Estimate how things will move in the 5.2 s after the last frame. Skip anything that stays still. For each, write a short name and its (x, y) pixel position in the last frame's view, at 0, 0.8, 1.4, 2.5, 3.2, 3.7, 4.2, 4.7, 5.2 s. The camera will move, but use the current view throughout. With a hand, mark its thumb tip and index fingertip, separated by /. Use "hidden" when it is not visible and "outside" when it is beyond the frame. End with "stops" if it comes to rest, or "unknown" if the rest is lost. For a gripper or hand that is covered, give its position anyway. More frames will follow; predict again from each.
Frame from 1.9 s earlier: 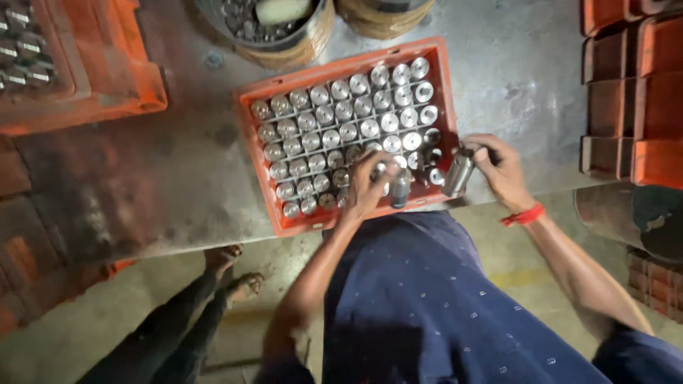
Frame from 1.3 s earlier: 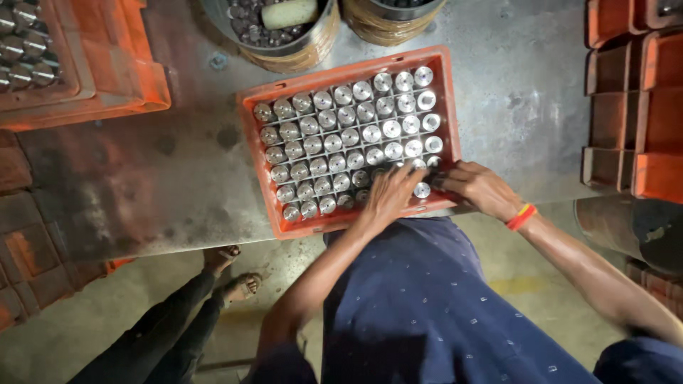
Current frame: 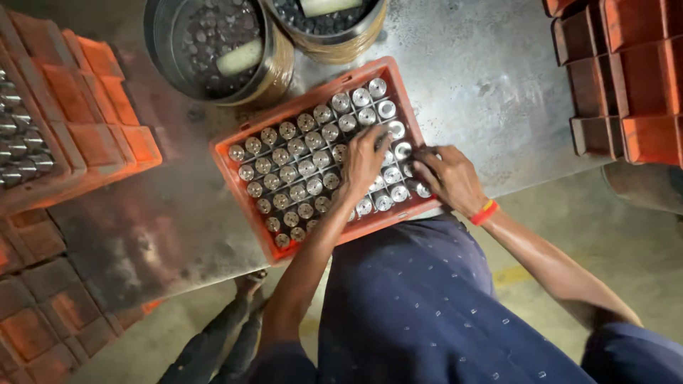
shiny steel cylinder: (380, 139) (370, 136) (377, 130) (385, 124) hidden hidden hidden hidden hidden
shiny steel cylinder: hidden (427, 163) (419, 176) (402, 158) hidden hidden hidden hidden hidden
handful of small dark caps: hidden hidden hidden hidden hidden hidden (255, 19) (256, 7) (293, 138)
left hand: (394, 140)/(391, 131) (365, 121)/(388, 122) (389, 127)/(386, 112) (390, 129)/(381, 111) (279, 228)/(273, 220) (273, 255)/(269, 249) (267, 236)/(268, 230) (257, 236)/(258, 229) (288, 203)/(302, 188)
right hand: (417, 167)/(417, 157) (421, 151)/(417, 138) (417, 191)/(425, 175) (403, 180)/(397, 160) (376, 159)/(386, 117) (239, 40)/(235, 9) (234, 14)/(246, 15) outside/(238, 6) (283, 119)/(287, 133)

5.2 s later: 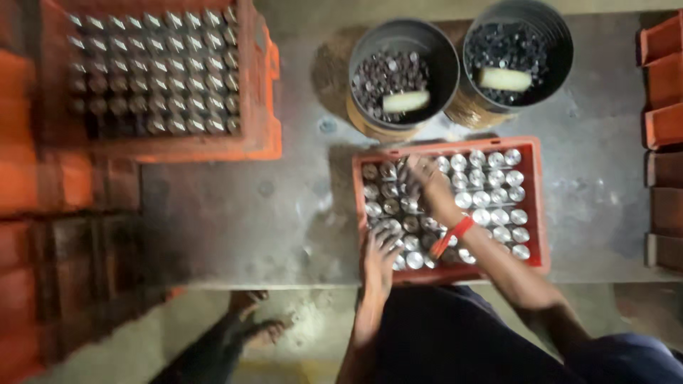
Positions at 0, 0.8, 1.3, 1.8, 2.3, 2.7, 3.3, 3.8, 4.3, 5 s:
handful of small dark caps: (412, 179) (362, 280) (375, 263) (373, 277) (403, 269) (387, 274) (404, 262) (405, 257) (403, 261) (419, 260)
left hand: (371, 235)/(385, 224) (346, 267)/(356, 266) (371, 253)/(370, 244) (361, 263)/(367, 261) (397, 252)/(397, 247) (373, 255)/(381, 258) (401, 251)/(405, 250) (410, 249)/(410, 238) (398, 248)/(400, 245) (416, 241)/(424, 245)
right hand: (411, 160)/(407, 173) (384, 259)/(381, 252) (389, 254)/(386, 245) (399, 264)/(402, 259) (413, 262)/(411, 254) (410, 257)/(416, 251) (433, 256)/(435, 248) (431, 251)/(428, 242) (442, 254)/(444, 247) (462, 254)/(465, 249)

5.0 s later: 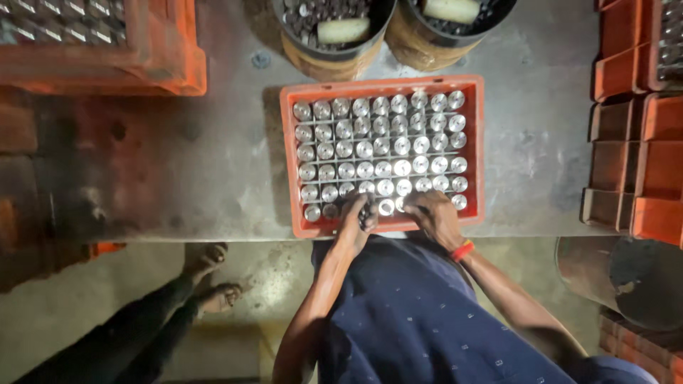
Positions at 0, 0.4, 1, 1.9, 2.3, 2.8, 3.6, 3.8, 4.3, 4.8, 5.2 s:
handful of small dark caps: (366, 214) (384, 208) (368, 208) (418, 223) (423, 229) (408, 221) (417, 217) (399, 216) (364, 219) (297, 218) (319, 200)
left hand: (364, 195)/(372, 200) (385, 185)/(378, 175) (359, 195)/(367, 197) (399, 190)/(421, 214) (409, 201)/(423, 221) (402, 207)/(408, 202) (411, 199)/(421, 199) (392, 201)/(396, 201) (367, 206)/(366, 204) (293, 203)/(293, 199) (305, 181)/(306, 177)
right hand: (410, 209)/(413, 203) (397, 201)/(391, 191) (435, 193)/(441, 185) (423, 217)/(421, 207) (431, 224)/(435, 215) (442, 204)/(434, 196) (457, 201)/(459, 196) (453, 201)/(459, 189) (373, 211)/(366, 204) (319, 180)/(317, 177) (312, 198)/(309, 188)

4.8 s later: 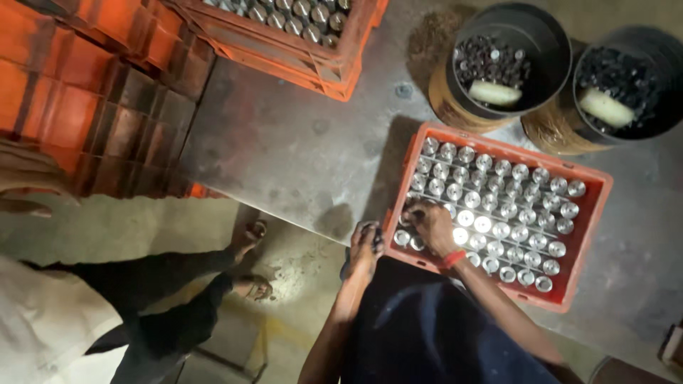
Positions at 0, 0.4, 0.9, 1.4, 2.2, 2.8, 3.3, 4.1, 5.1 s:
handful of small dark caps: (374, 239) (402, 231) (386, 219) (400, 224) (404, 223) (380, 225) (368, 223) (405, 227) (410, 237)
left hand: (375, 223)/(377, 220) (397, 209)/(398, 206) (382, 206)/(385, 203) (405, 209)/(402, 206) (400, 200)/(409, 198) (382, 208)/(387, 211) (371, 204)/(374, 208) (401, 206)/(417, 202) (405, 212)/(411, 216)
right hand: (408, 213)/(407, 209) (404, 228)/(404, 217) (417, 204)/(421, 201) (413, 217)/(411, 212) (422, 202)/(422, 194) (490, 117)/(488, 119) (475, 77)/(476, 65) (394, 218)/(400, 212) (413, 225)/(413, 213)

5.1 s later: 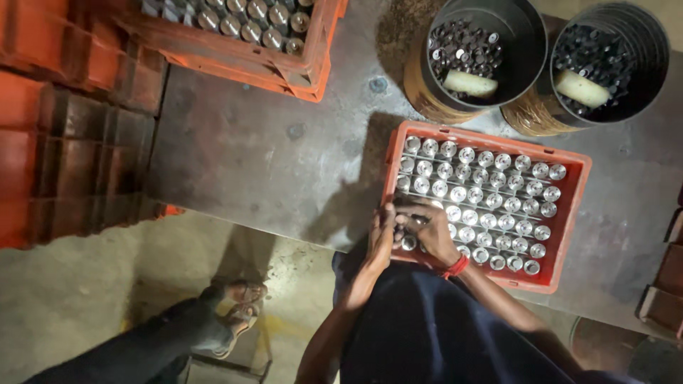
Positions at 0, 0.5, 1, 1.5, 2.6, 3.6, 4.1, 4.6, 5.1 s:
handful of small dark caps: (396, 231) (378, 240) (402, 230) (381, 230) (384, 219) (401, 215) (384, 216) (396, 235) (405, 238)
left hand: (389, 207)/(395, 209) (372, 218)/(379, 223) (398, 213)/(400, 215) (373, 209)/(381, 213) (381, 196)/(388, 199) (400, 202)/(402, 199) (380, 196)/(388, 196) (396, 218)/(403, 217) (404, 219)/(410, 221)
right hand: (398, 220)/(397, 208) (408, 222)/(410, 217) (414, 221)/(415, 213) (410, 199)/(414, 193) (416, 171)/(424, 166) (409, 204)/(402, 197) (430, 144)/(438, 140) (439, 226)/(437, 222) (433, 226)/(436, 216)

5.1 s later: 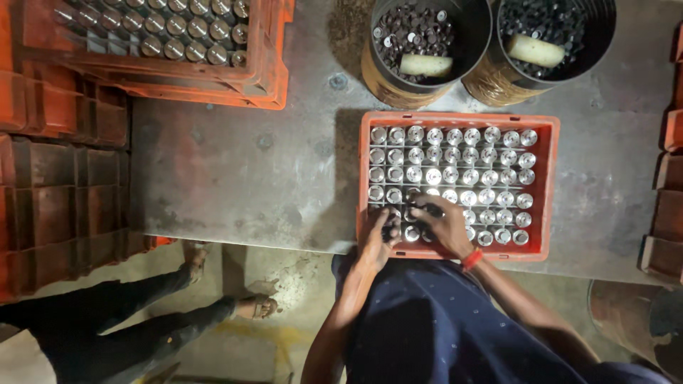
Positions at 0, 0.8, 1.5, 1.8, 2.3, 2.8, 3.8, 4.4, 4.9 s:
handful of small dark caps: (390, 228) (392, 225) (385, 218) (395, 214) (384, 210) (388, 208) (393, 235) (391, 235) (378, 240)
left hand: (386, 209)/(392, 211) (387, 203)/(397, 205) (380, 202)/(385, 203) (397, 201)/(400, 194) (380, 195)/(391, 186) (387, 195)/(390, 190) (387, 217)/(393, 218) (393, 220)/(395, 219) (378, 225)/(381, 223)
right hand: (414, 212)/(415, 201) (419, 183)/(419, 177) (408, 162)/(418, 156) (407, 201)/(400, 193) (411, 144)/(417, 139) (424, 141)/(429, 135) (427, 215)/(431, 209) (438, 204)/(437, 197) (451, 118)/(455, 116)

